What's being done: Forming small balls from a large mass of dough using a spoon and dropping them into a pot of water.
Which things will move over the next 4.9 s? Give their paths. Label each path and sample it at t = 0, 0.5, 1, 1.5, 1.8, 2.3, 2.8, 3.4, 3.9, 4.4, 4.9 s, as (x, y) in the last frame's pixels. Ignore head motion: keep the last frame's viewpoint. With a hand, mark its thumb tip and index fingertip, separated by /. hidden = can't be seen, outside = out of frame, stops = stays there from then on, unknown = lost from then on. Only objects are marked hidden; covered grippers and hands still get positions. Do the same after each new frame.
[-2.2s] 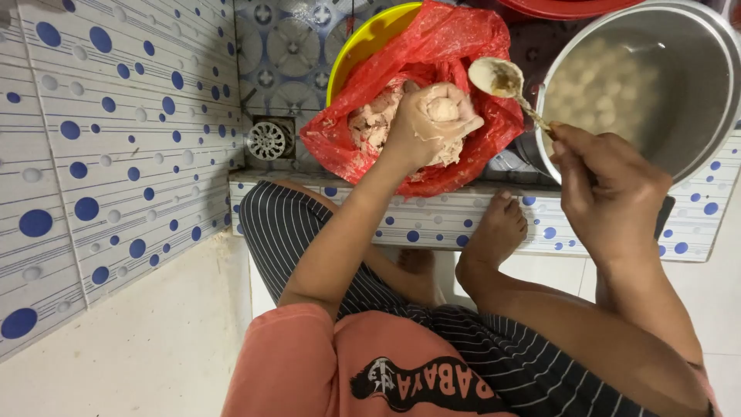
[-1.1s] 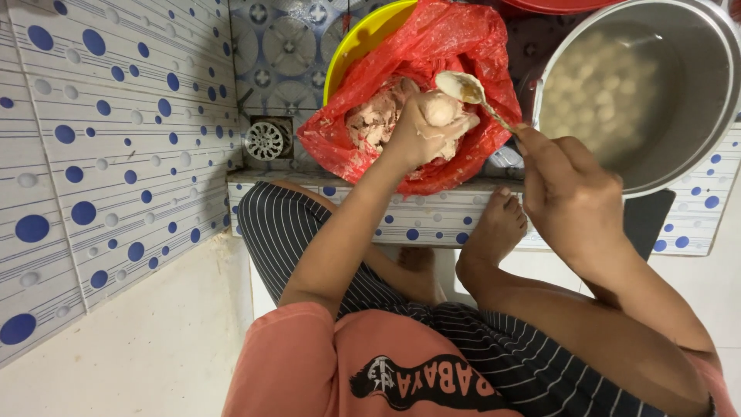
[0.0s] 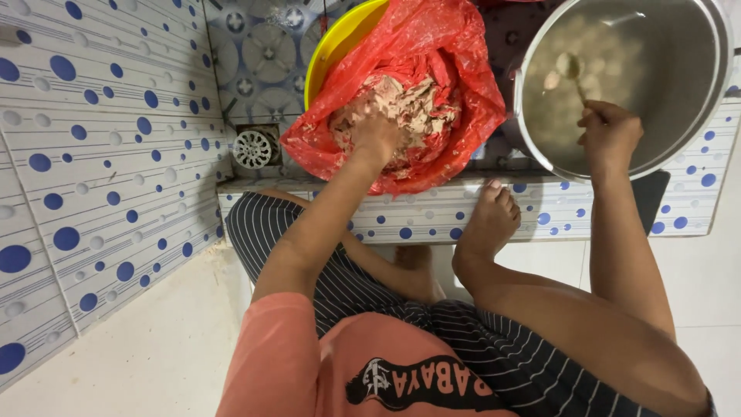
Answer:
gold metal spoon: (575, 81) (583, 85) (584, 82) (587, 83) (587, 83) (589, 81) (586, 84) (587, 81) (590, 80) (591, 71) (504, 76)
mass of pinkish dough: (396, 114) (398, 117) (381, 114) (388, 113) (385, 110) (389, 110) (386, 122) stops
left hand: (392, 153)/(382, 157) (390, 120)/(394, 116) (367, 82)/(357, 72) (351, 58)/(384, 91) (407, 91)/(396, 80) (388, 74)/(410, 90) (440, 109)/(422, 117) (447, 117)/(445, 102) (446, 99)/(441, 102) (450, 114)/(434, 107) (457, 122)/(448, 92)
right hand: (592, 114)/(584, 102) (594, 114)/(591, 110) (596, 114)/(590, 111) (597, 113)/(593, 112) (598, 112)/(592, 110) (600, 113)/(594, 111) (597, 114)/(592, 112) (598, 113)/(592, 109) (601, 112)/(595, 108) (603, 107)/(596, 101) (551, 127)/(534, 109)

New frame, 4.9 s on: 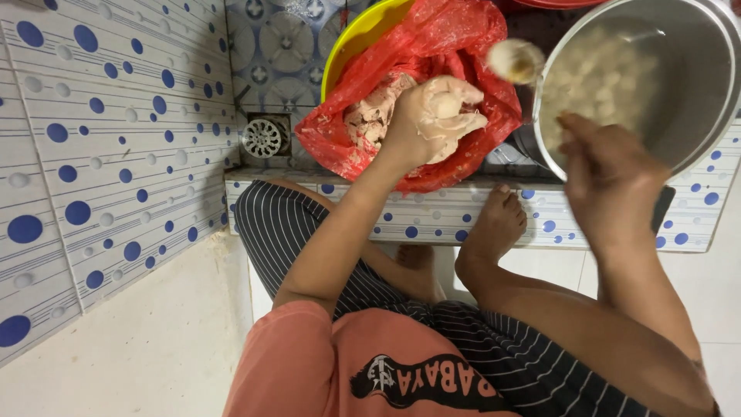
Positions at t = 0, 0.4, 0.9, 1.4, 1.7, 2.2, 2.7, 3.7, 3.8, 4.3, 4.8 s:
gold metal spoon: (535, 83) (475, 102) (476, 132) (588, 107) (636, 87) (674, 78) (673, 84) (669, 87) stops
small dough ball: (446, 105) (437, 105) (460, 116) (564, 101) hidden hidden hidden hidden hidden hidden hidden
left hand: (483, 125)/(476, 95) (467, 121)/(459, 111) (457, 124)/(453, 101) (402, 129)/(419, 110) (421, 135)/(399, 141) (421, 112)/(407, 89) (434, 107)/(427, 97) (449, 86)/(455, 106) (472, 99)/(465, 104) (471, 110)/(461, 108) (477, 111)/(470, 87)
right hand: (577, 136)/(562, 118) (535, 152)/(511, 129) (508, 158)/(503, 149) (602, 138)/(596, 125) (637, 123)/(635, 117) (665, 121)/(665, 107) (665, 123)/(662, 110) (663, 128)/(661, 114) stops

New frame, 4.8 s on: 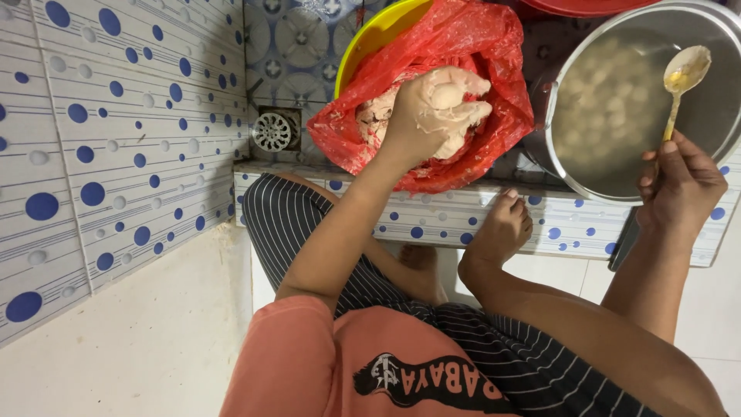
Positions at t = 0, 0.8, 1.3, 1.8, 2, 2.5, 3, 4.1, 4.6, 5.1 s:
gold metal spoon: (676, 98) (679, 87) (588, 86) (495, 100) (485, 107) (516, 124) (611, 109) (644, 258) (732, 322) (685, 255)
mass of pinkish dough: (419, 118) (416, 119) (419, 116) (416, 123) (412, 122) (410, 117) (422, 118) (409, 177) (414, 197) (427, 227)
small dough ball: (446, 96) (452, 100) (453, 103) (454, 105) (451, 103) (503, 105) (576, 109) hidden hidden hidden
left hand: (487, 113)/(482, 89) (477, 120)/(473, 99) (493, 111)/(480, 101) (492, 121)/(460, 132) (485, 120)/(477, 110) (458, 125)/(451, 125) (442, 130)/(439, 112) (419, 139)/(403, 118) (437, 157)/(430, 132) (397, 142)/(418, 197)
right hand: (667, 138)/(665, 128) (671, 133)/(669, 120) (610, 143)/(610, 128) (552, 148)/(538, 131) (535, 151)/(515, 131) (541, 156)/(538, 149) (617, 146)/(613, 132) (634, 307)/(636, 287) (724, 365)/(725, 342) outside

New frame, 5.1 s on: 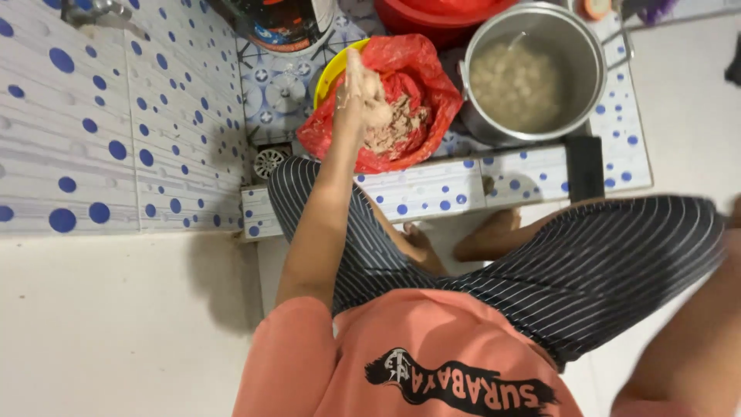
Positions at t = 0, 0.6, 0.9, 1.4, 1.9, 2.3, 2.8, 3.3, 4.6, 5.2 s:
gold metal spoon: (572, 112) (477, 40) (429, 65) (419, 60) (414, 61) (416, 57) (409, 61) (406, 65) (472, 69) (506, 122)
mass of pinkish dough: (384, 116) (377, 115) (373, 109) (371, 105) (368, 108) (365, 98) (369, 111) (366, 97) (378, 112) (380, 117)
small dough ball: hidden (380, 100) (380, 100) (381, 100) (381, 105) (379, 106) (377, 107) hidden (459, 57) (489, 115)
left hand: (347, 49)/(372, 92) (400, 107)/(386, 88) (406, 95)/(397, 82) (402, 101)/(392, 95) (399, 102)/(389, 90) (397, 93)/(392, 90) (391, 98)/(384, 101) (401, 90)/(390, 88) (382, 114)/(377, 121) (390, 117)/(386, 118)
right hand: outside (486, 82)/(480, 84) (449, 90)/(444, 93) (441, 80)/(436, 76) (438, 80)/(433, 75) (441, 77)/(437, 72) (434, 81)/(429, 76) (433, 82)/(426, 76) (488, 85)/(487, 87) (520, 131)/(517, 130)

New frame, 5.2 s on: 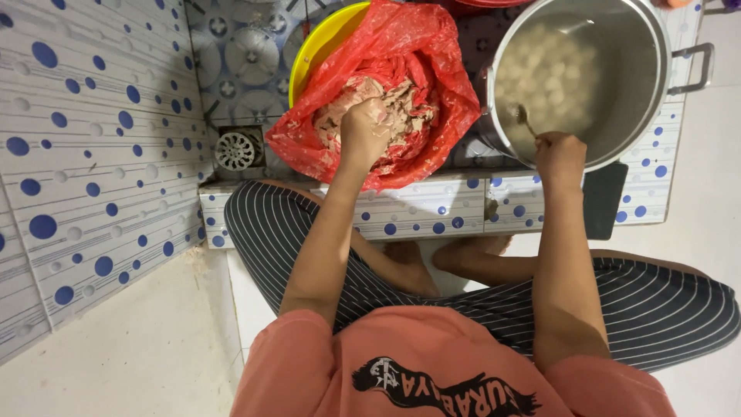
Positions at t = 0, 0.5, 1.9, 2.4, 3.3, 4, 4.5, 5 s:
gold metal spoon: (528, 125) (550, 102) (460, 157) (427, 171) (427, 167) (434, 162) (440, 157) (446, 149)
mass of pinkish dough: (377, 119) (379, 120) (370, 120) (371, 119) (366, 125) stops
small dough ball: hidden hidden (343, 109) (353, 117) (371, 129) stops
left hand: (390, 121)/(385, 122) (394, 113)/(380, 121) (383, 109)/(363, 114) (374, 114)/(362, 105) (393, 128)/(387, 124) (403, 134)/(395, 124) (398, 122)/(393, 119) (408, 130)/(402, 123)
right hand: (543, 141)/(539, 137) (569, 128)/(563, 122) (482, 183)/(477, 171) (448, 188)/(442, 179) (449, 184)/(444, 176) (456, 179)/(452, 172) (461, 176)/(455, 166) (467, 174)/(463, 163)

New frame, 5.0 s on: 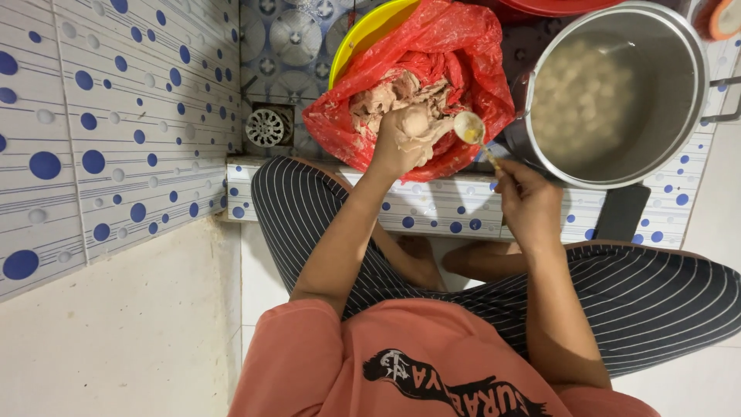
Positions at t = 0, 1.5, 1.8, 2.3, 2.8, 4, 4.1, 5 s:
gold metal spoon: (483, 146) (440, 150) (555, 102) (586, 103) (438, 168) (697, 64) (678, 61) (558, 86)
mass of pinkish dough: (405, 116) (410, 109) (410, 112) (410, 117) (414, 118) (430, 119) (433, 121) (420, 124)
small dough ball: (415, 122) (423, 135) (546, 80) hidden hidden hidden hidden hidden
left hand: (449, 123)/(443, 115) (429, 136)/(429, 129) (418, 124)/(413, 130) (423, 113)/(411, 118) (434, 134)/(433, 108) (455, 110)/(440, 96) (453, 112)/(445, 98) (480, 134)/(471, 103)
right hand: (501, 172)/(498, 161) (466, 175)/(460, 163) (569, 137)/(561, 128) (584, 134)/(585, 125) (461, 183)/(451, 175) (716, 112)/(706, 96) (701, 112)/(688, 95) (586, 121)/(576, 116)

